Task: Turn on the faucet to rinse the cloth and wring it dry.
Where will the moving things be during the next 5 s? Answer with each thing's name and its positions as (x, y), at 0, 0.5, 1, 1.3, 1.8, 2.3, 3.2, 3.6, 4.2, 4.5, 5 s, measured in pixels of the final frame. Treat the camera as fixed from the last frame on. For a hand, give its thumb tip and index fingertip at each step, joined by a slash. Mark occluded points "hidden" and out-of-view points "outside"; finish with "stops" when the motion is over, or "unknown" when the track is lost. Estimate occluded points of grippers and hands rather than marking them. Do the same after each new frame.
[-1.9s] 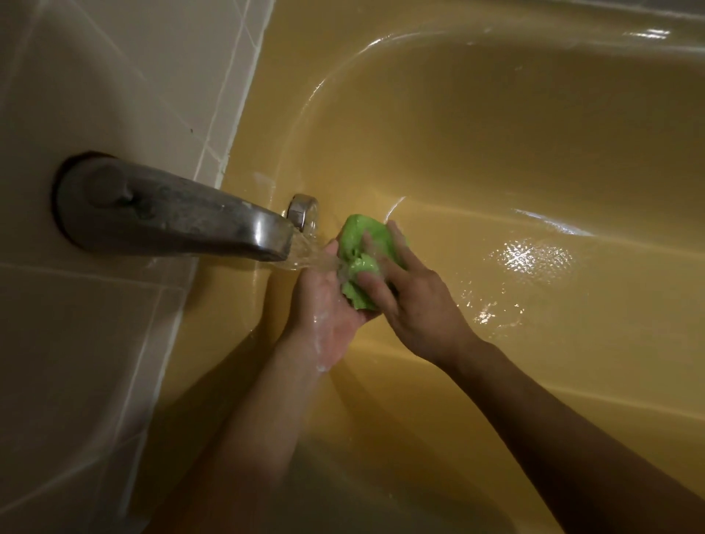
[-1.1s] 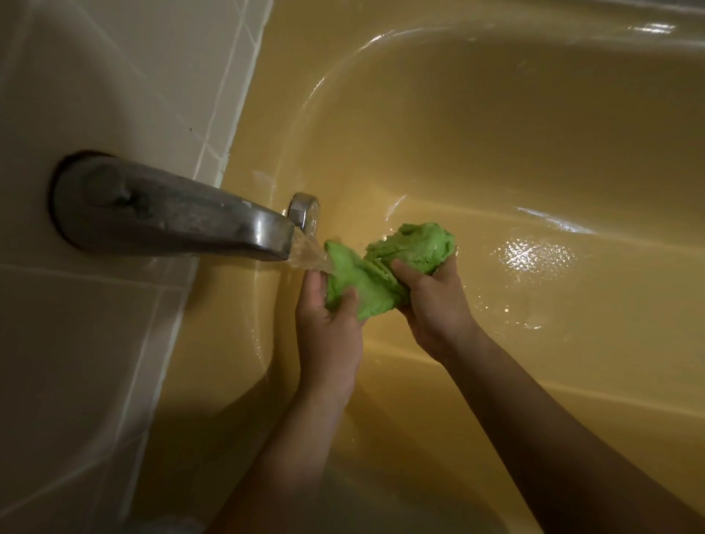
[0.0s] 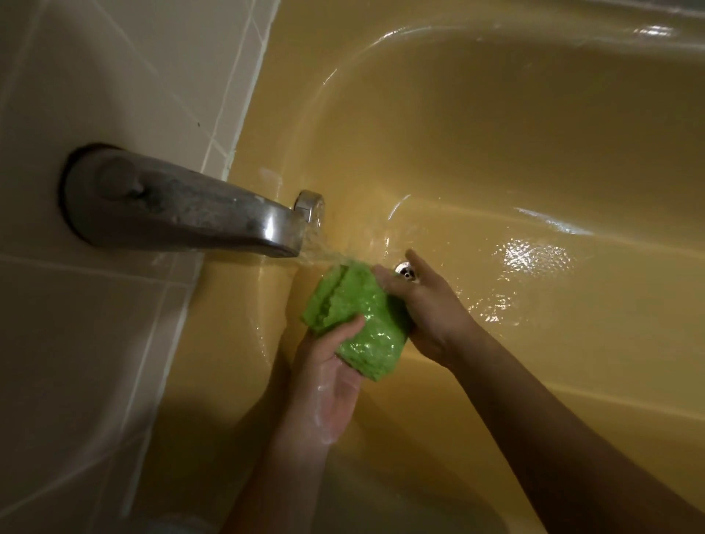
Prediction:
green cloth: (361, 315) (379, 317) (367, 307) (378, 282) (393, 306) (375, 298) (355, 263) (351, 270) (388, 330) (384, 306) (352, 328)
left hand: (363, 315)/(363, 291) (365, 297)/(364, 270) (382, 294)/(342, 259) (379, 311)/(351, 216) (374, 279)/(348, 259) (359, 279)/(356, 240) (322, 217)/(335, 206) (335, 209)/(338, 198) (385, 310)/(384, 281) (378, 286)/(381, 258) (376, 305)/(367, 257)
right hand: (370, 279)/(386, 253) (373, 284)/(358, 272) (375, 263)/(375, 240) (370, 230)/(394, 209) (389, 259)/(395, 233) (393, 268)/(368, 250) (363, 213)/(362, 207) (352, 225)/(363, 211) (385, 266)/(377, 250) (392, 246)/(387, 228) (390, 357)/(361, 234)

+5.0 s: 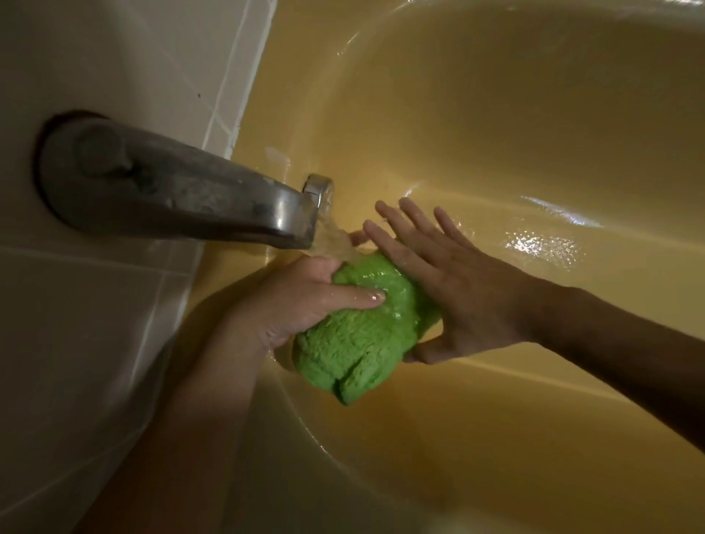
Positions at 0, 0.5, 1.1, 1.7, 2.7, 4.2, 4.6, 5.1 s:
green cloth: (363, 324) (389, 266) (401, 286) (365, 286) (381, 272) (385, 280) (392, 278) (397, 251)
left hand: (391, 301)/(380, 248) (417, 318)/(357, 213) (398, 341)/(392, 273) (402, 317)/(388, 302) (377, 279)/(358, 276) (421, 285)/(393, 267) (422, 285)/(442, 279) unknown
right hand: (403, 356)/(375, 223) (397, 291)/(385, 252) (399, 306)/(396, 288) (399, 250)/(386, 226) (404, 267)/(392, 258) (425, 259)/(419, 257) (406, 197)/(416, 195) (427, 297)/(425, 289)

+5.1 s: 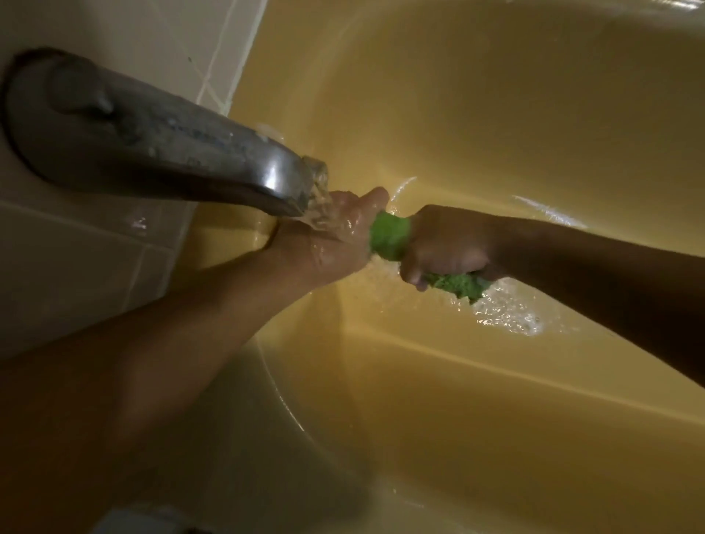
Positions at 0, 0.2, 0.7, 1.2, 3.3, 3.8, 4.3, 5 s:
green cloth: (390, 237) (383, 244) (387, 225) (383, 261) (394, 243) (369, 244) (375, 254) (331, 268)
right hand: (419, 284)/(418, 276) (406, 247)/(404, 215) (386, 178)/(392, 187) (402, 272)/(403, 269) (382, 208)/(391, 215) (376, 251)/(371, 243) (387, 253)/(377, 245) (356, 244)/(348, 234)

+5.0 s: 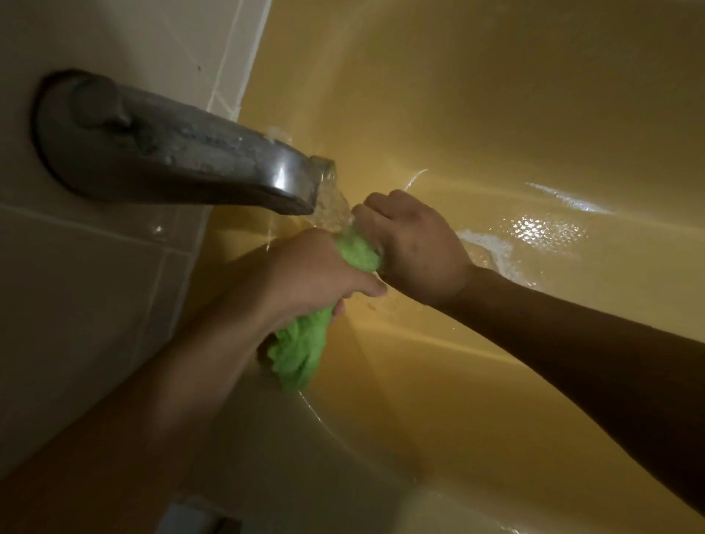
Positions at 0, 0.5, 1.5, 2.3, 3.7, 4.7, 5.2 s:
green cloth: (344, 264) (355, 261) (358, 256) (298, 294) (362, 241) (395, 245) (403, 250)
left hand: (384, 290)/(360, 284) (362, 278)/(356, 259) (362, 249)/(344, 252) (381, 310)/(348, 292) (373, 261)/(356, 261) (375, 250)/(372, 247) (409, 270)/(382, 260)
right hand: (368, 240)/(359, 230) (378, 291)/(377, 282) (378, 260)/(360, 260) (354, 264)/(352, 223) (375, 250)/(379, 249) (419, 272)/(425, 277) (423, 267)/(426, 272)

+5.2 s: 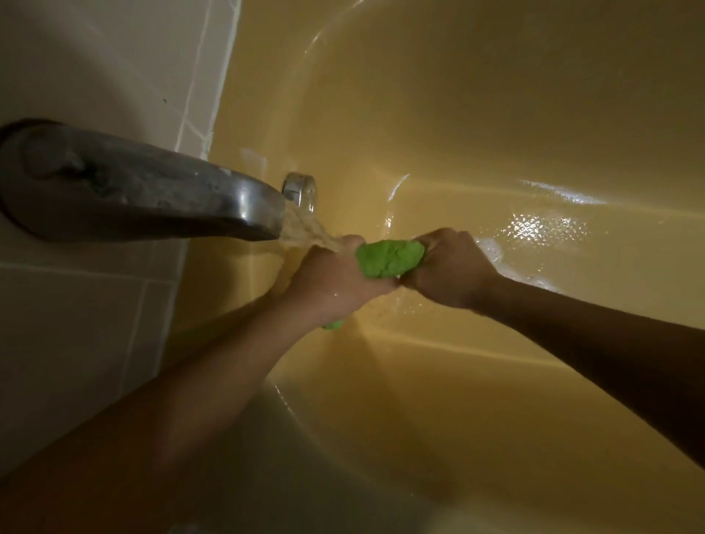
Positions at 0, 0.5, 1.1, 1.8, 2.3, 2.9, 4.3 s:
green cloth: (387, 259) (389, 239) (382, 268) (342, 251) (354, 254) (443, 269) (459, 324)
left hand: (394, 279)/(366, 271) (415, 277)/(444, 264) (363, 277)/(360, 263) (358, 274)/(353, 284) (384, 299)/(355, 295) (426, 283)/(430, 260) (487, 373)/(444, 366)
right hand: (409, 274)/(412, 279) (409, 206)/(419, 208) (424, 280)/(421, 287) (362, 265)/(361, 211) (378, 242)/(374, 242) (474, 293)/(479, 293) (496, 306)/(487, 292)

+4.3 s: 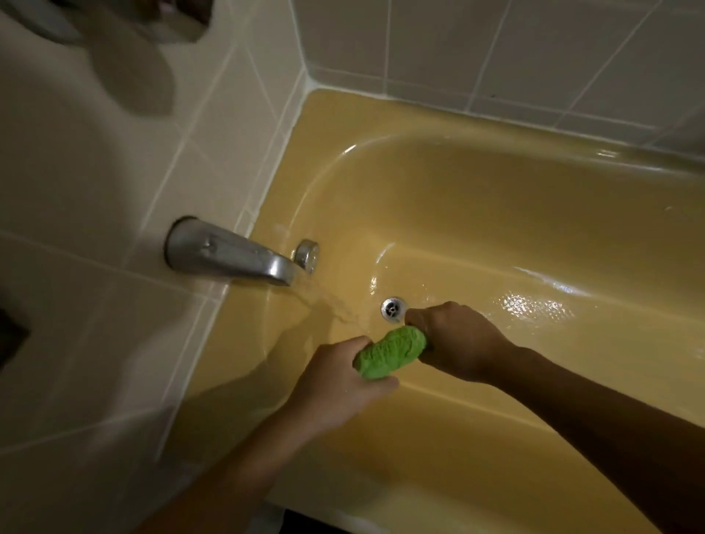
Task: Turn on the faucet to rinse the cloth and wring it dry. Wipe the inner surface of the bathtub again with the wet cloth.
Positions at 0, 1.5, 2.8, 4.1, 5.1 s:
green cloth: (390, 351) (292, 329) (481, 347) hidden outside
chrome faucet knob: (174, 15) (187, 8) outside hidden hidden
left hand: (397, 380)/(374, 374) (297, 373)/(277, 380) (484, 410)/(445, 406) unknown
right hand: (418, 345)/(413, 334) outside/(149, 26) (634, 279)/(609, 299) unknown

